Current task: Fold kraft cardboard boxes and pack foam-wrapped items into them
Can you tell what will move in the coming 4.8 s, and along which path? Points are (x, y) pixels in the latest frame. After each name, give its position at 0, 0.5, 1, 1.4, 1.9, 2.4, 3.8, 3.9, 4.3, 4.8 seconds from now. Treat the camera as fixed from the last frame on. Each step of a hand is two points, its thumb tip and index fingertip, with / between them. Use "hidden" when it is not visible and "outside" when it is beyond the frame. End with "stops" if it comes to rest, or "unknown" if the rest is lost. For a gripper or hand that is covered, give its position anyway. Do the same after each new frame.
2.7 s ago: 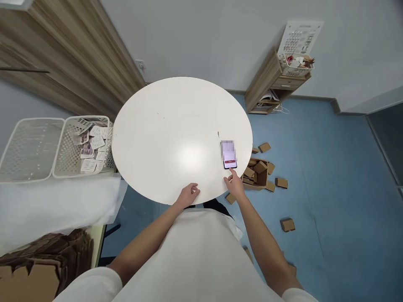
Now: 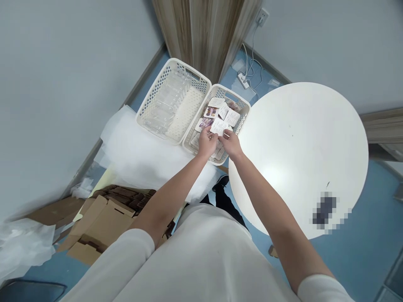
white card of purple press-on nails: (219, 127) (240, 165) (284, 218) (302, 221) (302, 227) (298, 224) (263, 198) (263, 198) (260, 189) (247, 161)
left hand: (216, 134)/(212, 126) (232, 162)/(230, 156) (280, 210)/(278, 203) (298, 230)/(295, 218) (304, 228)/(296, 220) (299, 222)/(291, 212) (257, 205)/(259, 191) (258, 208)/(259, 196) (254, 202)/(256, 190) (241, 176)/(242, 163)
right hand: (219, 136)/(219, 129) (242, 182)/(249, 166) (293, 224)/(285, 217) (305, 227)/(298, 221) (302, 237)/(310, 225) (297, 234)/(310, 217) (261, 205)/(263, 194) (260, 208)/(261, 197) (257, 201)/(255, 192) (244, 177)/(244, 167)

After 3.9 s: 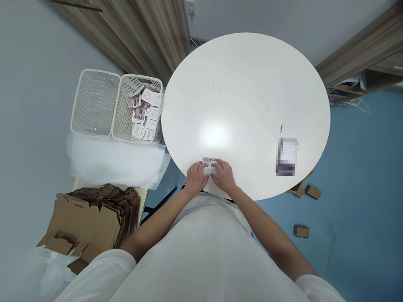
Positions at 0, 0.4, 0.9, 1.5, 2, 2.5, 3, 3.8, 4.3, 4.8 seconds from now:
white card of purple press-on nails: (210, 164) (202, 155) (181, 133) stops
clear hinged plastic case: hidden hidden hidden hidden hidden hidden hidden (94, 129) (94, 130) (106, 136)
left hand: (208, 175)/(207, 163) (201, 170)/(201, 158) (180, 150)/(179, 137) (178, 148)/(178, 135) (176, 153)/(175, 139) (154, 163)/(155, 153) (111, 165)/(109, 156) (86, 131)/(86, 123) (83, 132)/(78, 120) (92, 134)/(96, 129)
right hand: (213, 175)/(212, 164) (206, 169)/(203, 160) (184, 150)/(184, 140) (182, 147)/(182, 138) (181, 150)/(182, 139) (165, 153)/(163, 140) (135, 157)/(134, 150) (94, 132)/(99, 128) (93, 132)/(101, 124) (114, 145)/(121, 132)

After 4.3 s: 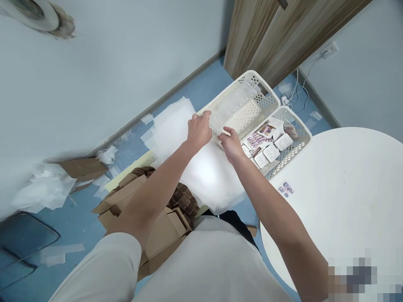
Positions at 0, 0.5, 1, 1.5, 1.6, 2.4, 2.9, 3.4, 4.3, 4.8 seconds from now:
clear hinged plastic case: (217, 133) (277, 187) (339, 294) (337, 296) (339, 291) (329, 292) outside (336, 285) (298, 241) (301, 235)
left hand: (207, 128)/(211, 114) (286, 196)/(280, 184) outside outside outside/(348, 294) outside/(347, 286) outside/(356, 301) outside/(341, 284) (291, 258)/(296, 239) (290, 249)/(296, 236)
right hand: (219, 137)/(223, 128) (290, 216)/(289, 194) outside outside outside outside outside outside/(356, 289) (302, 267)/(303, 253) (306, 264)/(308, 249)

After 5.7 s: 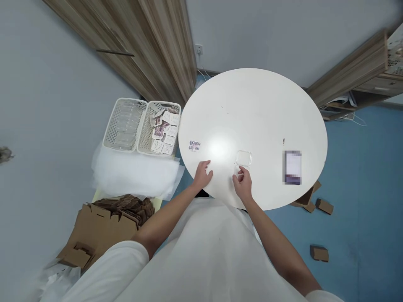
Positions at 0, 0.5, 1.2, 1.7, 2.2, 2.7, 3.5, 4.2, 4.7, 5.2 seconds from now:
white card of purple press-on nails: (195, 146) (195, 146) (195, 147) (223, 164) (241, 176) (241, 172) (242, 173) (253, 185) (263, 191) (268, 191)
clear hinged plastic case: (243, 165) (243, 166) (243, 166) (243, 166) (243, 166) (243, 167) (242, 167) (254, 178) (264, 183) (268, 187)
left hand: (211, 171)/(211, 161) (192, 154)/(188, 140) (190, 154)/(192, 142) (216, 169)/(218, 156) (234, 183)/(236, 170) (234, 179)/(237, 167) (237, 180)/(234, 168) (247, 180)/(242, 179) (254, 188)/(250, 182) (259, 189)/(253, 182)
right hand: (235, 176)/(239, 167) (202, 155)/(204, 145) (201, 154)/(202, 143) (226, 171)/(228, 154) (245, 185)/(246, 170) (245, 180)/(245, 166) (246, 179)/(248, 167) (260, 190)/(259, 177) (274, 188)/(267, 180) (279, 184)/(272, 175)

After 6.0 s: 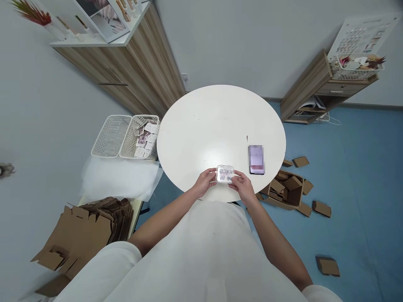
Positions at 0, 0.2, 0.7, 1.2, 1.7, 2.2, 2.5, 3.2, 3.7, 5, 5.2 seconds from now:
white card of purple press-on nails: (225, 174) (226, 174) (224, 174) (203, 168) (169, 155) (164, 145) stops
clear hinged plastic case: (225, 174) (226, 174) (224, 174) (203, 168) (168, 155) (163, 145) stops
left hand: (216, 173)/(217, 171) (219, 178)/(220, 176) (218, 177)/(217, 174) (199, 174)/(197, 166) (167, 160)/(164, 154) (163, 154)/(160, 146) (164, 154)/(161, 146) (160, 171)/(157, 162) (141, 195)/(143, 190) (126, 179)/(127, 178) (126, 179)/(129, 178)
right hand: (232, 177)/(233, 172) (232, 178)/(234, 172) (229, 176)/(232, 171) (209, 171)/(212, 166) (171, 160)/(177, 152) unknown

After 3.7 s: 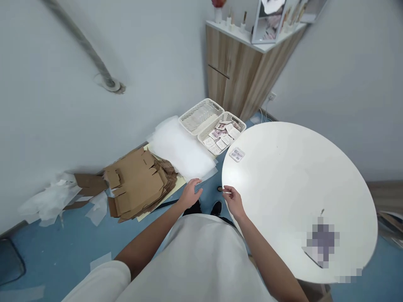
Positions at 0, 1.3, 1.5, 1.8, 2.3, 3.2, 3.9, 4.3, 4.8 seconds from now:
white foam sheet: (183, 151) (179, 147) (180, 148) (179, 146) (175, 147) (212, 167) (268, 202) stops
left hand: (203, 187)/(203, 181) (188, 156)/(186, 155) (188, 156)/(187, 155) (186, 152)/(187, 156) (182, 156)/(184, 158) (202, 171)/(196, 163) (256, 192)/(260, 185) (253, 193)/(261, 187) (255, 204)/(261, 201)
right hand: (224, 192)/(224, 186) (190, 160)/(193, 151) (189, 165)/(189, 155) (186, 166)/(182, 159) (183, 150)/(185, 144) (232, 174)/(230, 170) (280, 222)/(284, 213) (277, 224)/(279, 214) (275, 225)/(273, 217)

